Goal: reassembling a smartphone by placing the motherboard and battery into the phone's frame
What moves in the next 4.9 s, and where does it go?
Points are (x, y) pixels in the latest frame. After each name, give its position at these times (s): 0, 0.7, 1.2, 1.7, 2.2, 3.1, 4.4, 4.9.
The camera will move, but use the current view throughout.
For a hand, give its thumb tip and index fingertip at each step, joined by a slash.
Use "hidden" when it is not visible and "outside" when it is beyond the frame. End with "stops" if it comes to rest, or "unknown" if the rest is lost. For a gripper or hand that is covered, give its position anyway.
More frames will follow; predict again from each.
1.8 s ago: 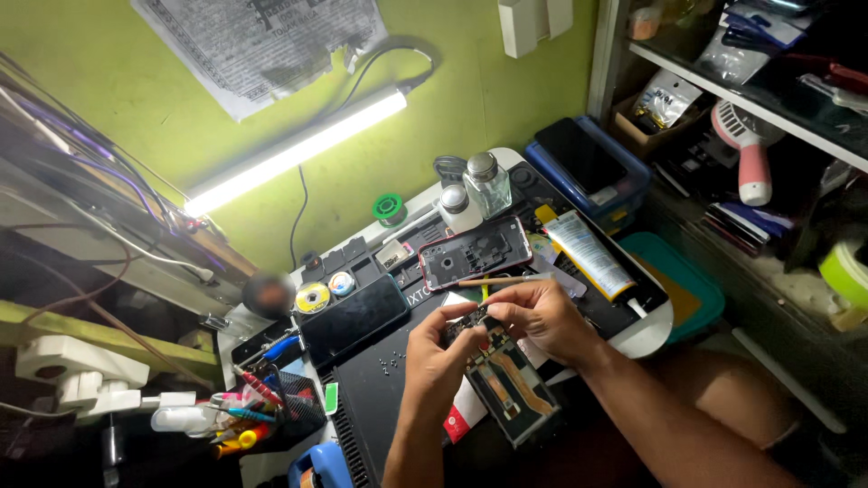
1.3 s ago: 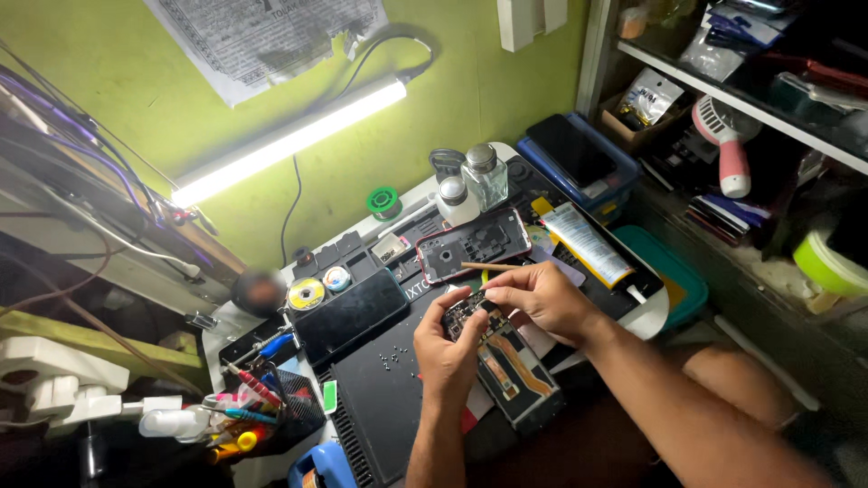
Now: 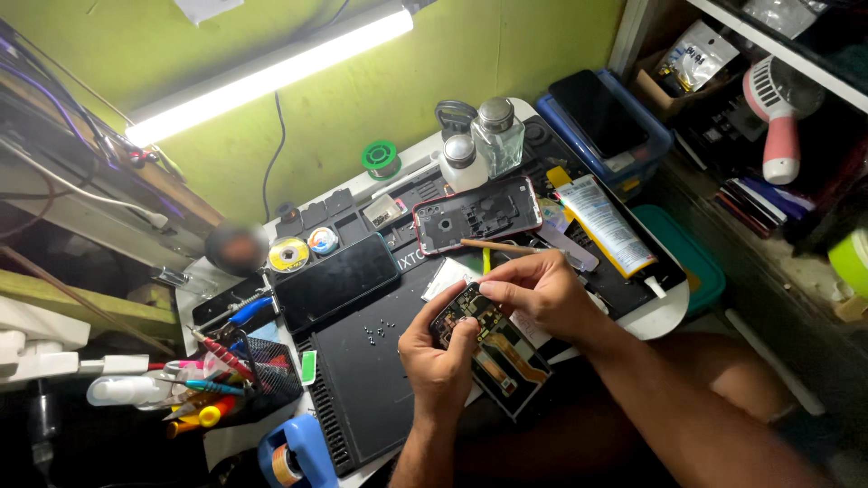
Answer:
left hand: (470, 320)/(464, 286) (465, 305)/(466, 295) (469, 308)/(471, 300) (470, 309)/(469, 303) (471, 310)/(471, 304) (457, 304)/(460, 297) (464, 301)/(469, 313) (451, 292)/(459, 314)
right hand: (483, 288)/(477, 286) (479, 296)/(477, 294) (481, 300)/(478, 299) (481, 301)/(477, 302) (480, 303)/(476, 304) (485, 305)/(470, 292) (485, 305)/(496, 310) (475, 355)/(453, 275)

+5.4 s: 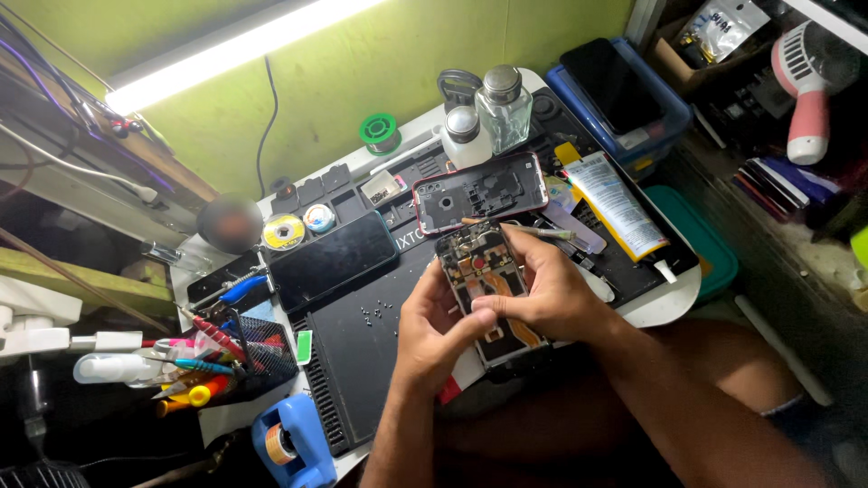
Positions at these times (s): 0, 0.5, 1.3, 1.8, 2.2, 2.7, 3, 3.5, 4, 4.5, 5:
open smartphone frame with motherboard: (491, 296) (493, 288) (484, 285) (482, 288) (486, 295) (490, 298) (491, 304) (437, 316) (447, 321) (453, 294) (461, 291)
white phone battery: (455, 261) (455, 261) (455, 261) (455, 261) (455, 261) (455, 261) (455, 261) (455, 261) (476, 268) (510, 256) (486, 296)
left hand: (478, 298)/(461, 248) (502, 315)/(460, 236) (475, 290)/(447, 243) (473, 287)/(447, 250) (475, 288)/(455, 257) (481, 289)/(461, 259) (482, 293)/(463, 265) (415, 285)/(402, 262) (427, 296)/(416, 265) (410, 279)/(388, 242) (446, 298)/(395, 243)
right hand: (469, 306)/(462, 226) (485, 284)/(476, 218) (484, 324)/(469, 218) (478, 320)/(466, 224) (474, 281)/(453, 239) (470, 263)/(461, 241) (469, 276)/(465, 261) (521, 237)/(502, 231) (479, 290)/(480, 239) (532, 260)/(528, 212) (504, 297)/(496, 258)

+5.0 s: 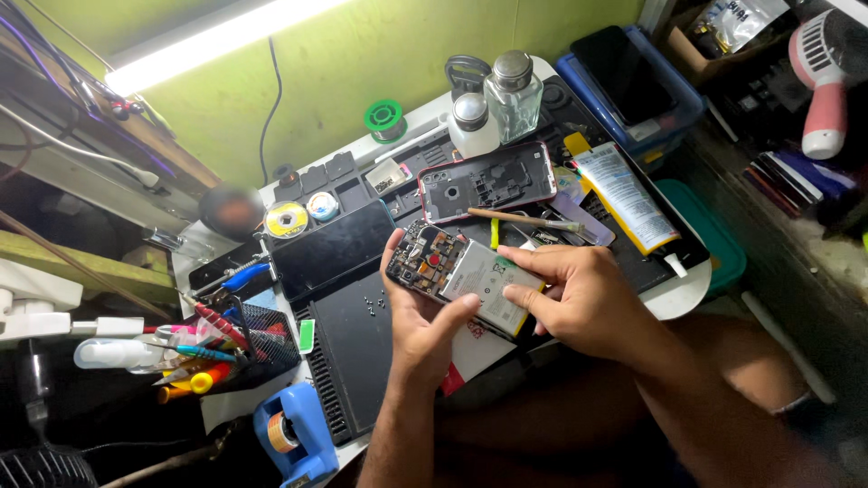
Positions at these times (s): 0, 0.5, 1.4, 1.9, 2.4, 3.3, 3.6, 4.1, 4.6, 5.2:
open smartphone frame with motherboard: (464, 283) (463, 282) (479, 295) (474, 296) (464, 303) (465, 310) (468, 314) (472, 321) (479, 314) (472, 293)
white phone battery: (491, 287) (485, 290) (495, 310) (489, 309) (478, 322) (481, 330) (483, 334) (489, 343) (491, 334) (486, 306)
left hand: (448, 290)/(397, 234) (478, 298)/(403, 233) (473, 306)/(419, 233) (477, 300)/(423, 228) (445, 284)/(420, 242) (462, 283)/(440, 258) (467, 286)/(427, 248) (471, 295)/(428, 256) (460, 295)/(428, 241) (452, 278)/(405, 236)
right hand: (507, 289)/(500, 250) (495, 294)/(494, 256) (494, 289)/(483, 284) (492, 300)/(485, 240) (485, 312)/(470, 271) (487, 326)/(475, 248) (489, 330)/(472, 248) (484, 316)/(473, 248) (491, 279)/(478, 269) (489, 304)/(469, 280)

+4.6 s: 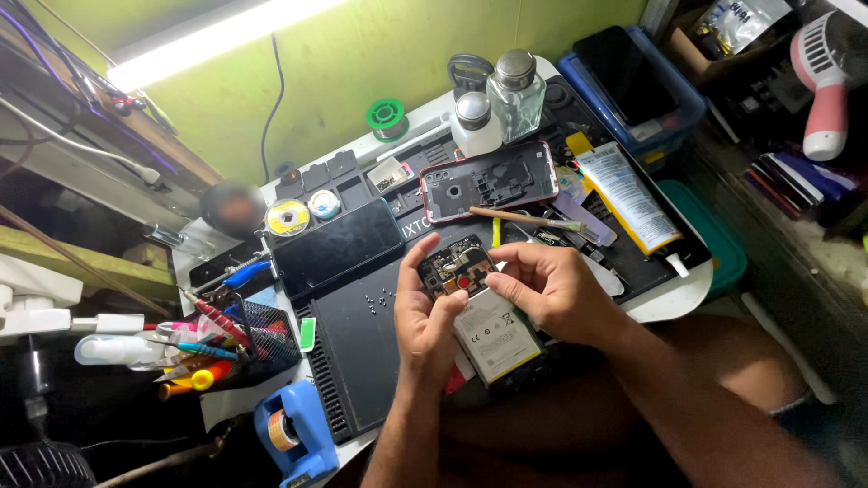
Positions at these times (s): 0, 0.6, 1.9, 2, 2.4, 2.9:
open smartphone frame with motherboard: (481, 313) (475, 292) (462, 287) (460, 281) (461, 283) (448, 281)
white phone battery: (494, 333) (488, 305) (468, 301) (466, 294) (467, 297) (456, 293)
left hand: (463, 294)/(431, 240) (455, 277)/(407, 234) (482, 293)/(436, 229) (474, 288)/(425, 223) (470, 291)/(423, 223) (454, 291)/(420, 230)
right hand: (493, 279)/(481, 268) (491, 303)/(471, 279) (493, 192)/(528, 160) (497, 192)/(529, 154) (509, 190)/(526, 162) (508, 190)/(520, 164)

